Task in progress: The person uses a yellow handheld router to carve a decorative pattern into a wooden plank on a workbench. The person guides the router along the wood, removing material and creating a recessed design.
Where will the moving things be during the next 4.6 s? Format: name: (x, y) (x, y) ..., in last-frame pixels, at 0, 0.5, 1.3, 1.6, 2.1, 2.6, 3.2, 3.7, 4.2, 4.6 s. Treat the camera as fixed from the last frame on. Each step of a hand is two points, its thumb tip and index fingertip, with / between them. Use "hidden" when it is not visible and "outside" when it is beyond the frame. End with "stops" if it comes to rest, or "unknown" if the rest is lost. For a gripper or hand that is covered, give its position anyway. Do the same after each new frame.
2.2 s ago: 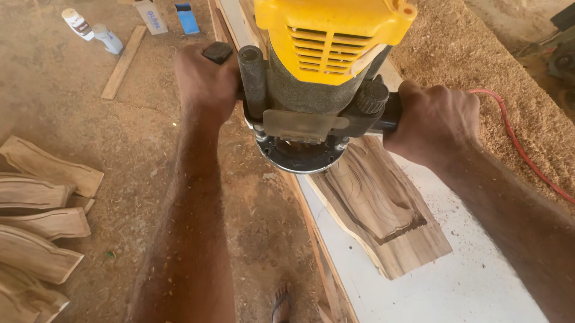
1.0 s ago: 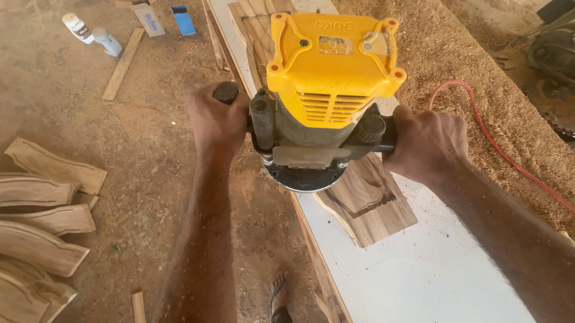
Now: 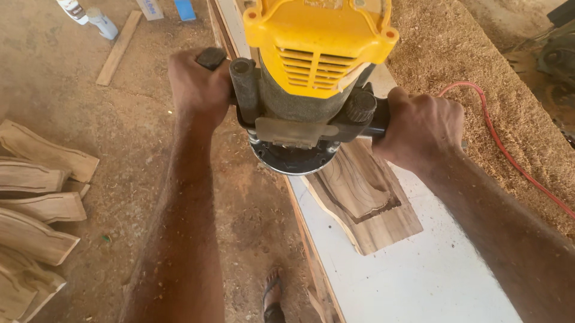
yellow and black handheld router: (307, 88) (302, 87) (324, 120) (313, 94) (301, 67) (302, 69) (304, 57) (291, 44) (304, 54) (316, 73)
left hand: (227, 61)/(224, 77) (226, 57)/(221, 64) (233, 101)/(232, 111) (228, 75)/(230, 79) (218, 48)/(221, 58) (220, 50)/(221, 61) (216, 45)/(215, 56) (206, 28)/(205, 38) (215, 42)/(214, 55) (224, 66)/(223, 77)
right hand: (386, 132)/(395, 120) (383, 128)/(391, 115) (399, 156)/(411, 149) (389, 140)/(399, 128) (374, 111)/(386, 102) (377, 114)/(385, 106) (378, 103)/(385, 92) (368, 84)/(374, 75) (377, 99)/(383, 87) (383, 112)/(393, 111)

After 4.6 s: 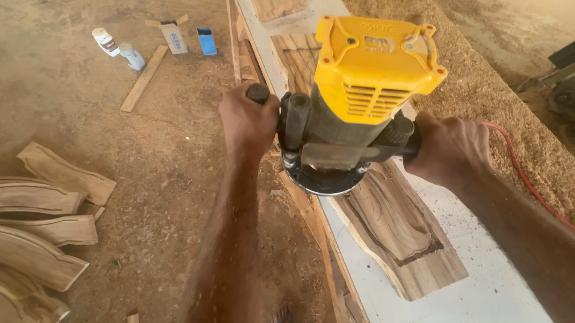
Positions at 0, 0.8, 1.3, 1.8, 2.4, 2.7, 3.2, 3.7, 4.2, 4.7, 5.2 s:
yellow and black handheld router: (352, 109) (357, 108) (342, 84) (348, 95) (360, 106) (365, 107) (356, 93) (366, 86) (346, 91) (355, 89) (369, 88)
left hand: (267, 102)/(267, 112) (272, 98)/(270, 108) (261, 79)/(261, 90) (264, 87)/(265, 96) (272, 92)/(268, 100) (277, 92)/(272, 104) (277, 82)/(271, 90) (284, 74)/(279, 82) (264, 80)/(264, 85) (270, 78)/(268, 88) (276, 80)/(277, 84)
right hand: (413, 146)/(423, 146) (415, 142)/(427, 141) (403, 125)/(410, 117) (408, 134)/(418, 128) (416, 139)/(425, 136) (418, 138)/(427, 135) (416, 134)/(425, 133) (422, 129)/(431, 126) (408, 134)/(414, 129) (415, 131)/(423, 127) (426, 126)/(430, 92)

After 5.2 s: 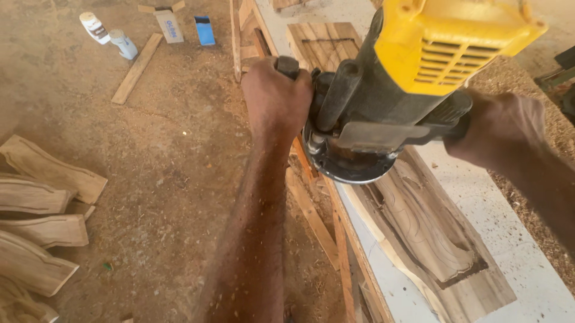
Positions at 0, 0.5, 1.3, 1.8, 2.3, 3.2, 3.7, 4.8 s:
yellow and black handheld router: (402, 88) (376, 79) (376, 106) (361, 66) (352, 54) (363, 70) (365, 72) (343, 26)
left hand: (298, 76)/(299, 80) (283, 68)/(282, 66) (282, 92)/(283, 101) (274, 55)/(274, 65) (268, 46)/(269, 56) (277, 58)/(276, 58) (281, 60)/(281, 63) (273, 13)/(269, 18)
right hand: (460, 133)/(464, 95) (436, 122)/(441, 113) (436, 143)/(444, 138) (429, 114)/(433, 109) (417, 104)/(422, 97) (421, 119)/(428, 112) (426, 118)/(433, 113) (402, 82)/(408, 75)

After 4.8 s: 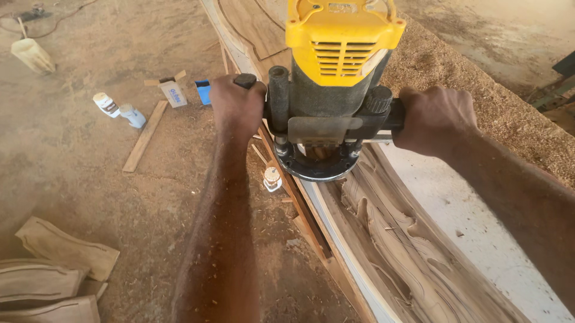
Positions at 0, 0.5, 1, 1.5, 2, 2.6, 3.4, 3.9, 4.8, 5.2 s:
yellow and black handheld router: (332, 86) (328, 74) (329, 101) (322, 105) (324, 96) (324, 107) (328, 126) (332, 139) (348, 179) (363, 199)
left hand: (260, 86)/(257, 90) (259, 72)/(257, 81) (259, 95)/(256, 100) (253, 99)/(252, 106) (257, 94)/(255, 104) (251, 104)/(249, 115) (256, 125)/(254, 133) (256, 136)/(254, 147) (265, 178)/(264, 190) (271, 201)/(272, 215)
right hand: (404, 128)/(409, 120) (392, 112)/(396, 107) (397, 135)/(399, 127) (396, 133)/(400, 124) (392, 126)/(398, 118) (394, 135)/(401, 129) (399, 153)/(407, 146) (410, 166)/(414, 155) (434, 203)/(437, 191) (446, 221)/(453, 208)

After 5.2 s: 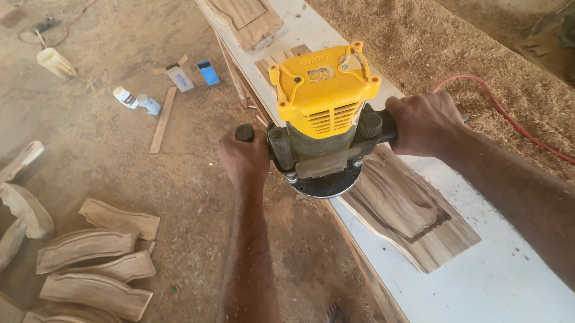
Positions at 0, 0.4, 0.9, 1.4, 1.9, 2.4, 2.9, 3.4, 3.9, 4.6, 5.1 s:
yellow and black handheld router: (324, 126) (336, 139) (357, 154) (372, 154) (346, 119) (323, 92) (307, 76) (304, 66) (304, 59) (302, 50) (311, 91)
left hand: (256, 136)/(257, 145) (264, 150)/(265, 158) (276, 164)/(279, 174) (285, 166)/(288, 178) (269, 130)/(267, 139) (256, 107)/(249, 105) (242, 90)/(235, 89) (241, 76)/(237, 78) (243, 70)/(240, 71) (243, 60)/(234, 57) (247, 96)/(248, 100)
right hand: (394, 134)/(399, 124) (413, 148)/(415, 136) (430, 158)/(437, 148) (440, 160)/(450, 147) (421, 137)/(427, 122) (401, 114)/(404, 101) (380, 97)/(383, 88) (377, 90)/(379, 82) (373, 82)/(377, 76) (368, 72)/(373, 68) (379, 108)/(381, 98)

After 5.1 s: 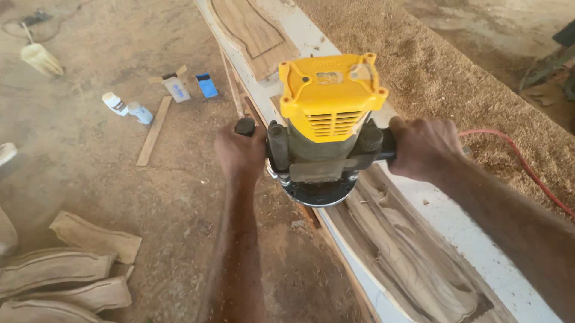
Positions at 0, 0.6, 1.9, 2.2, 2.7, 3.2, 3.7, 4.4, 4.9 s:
yellow and black handheld router: (327, 135) (313, 96) (330, 134) (330, 135) (343, 133) (349, 130) (352, 125) (351, 131) (347, 136)
left hand: (257, 134)/(258, 137) (249, 100)/(248, 105) (252, 135)/(251, 144) (253, 140)/(251, 149) (260, 135)/(259, 142) (267, 127)/(264, 135) (270, 124)/(270, 130) (267, 126)/(265, 126) (260, 129)/(255, 137)
right hand: (398, 158)/(401, 147) (387, 123)/(391, 115) (397, 144)/(405, 139) (398, 147)/(403, 138) (408, 143)/(416, 142) (413, 150)/(425, 150) (414, 152)/(428, 150) (417, 151)/(433, 152) (418, 149)/(430, 148)

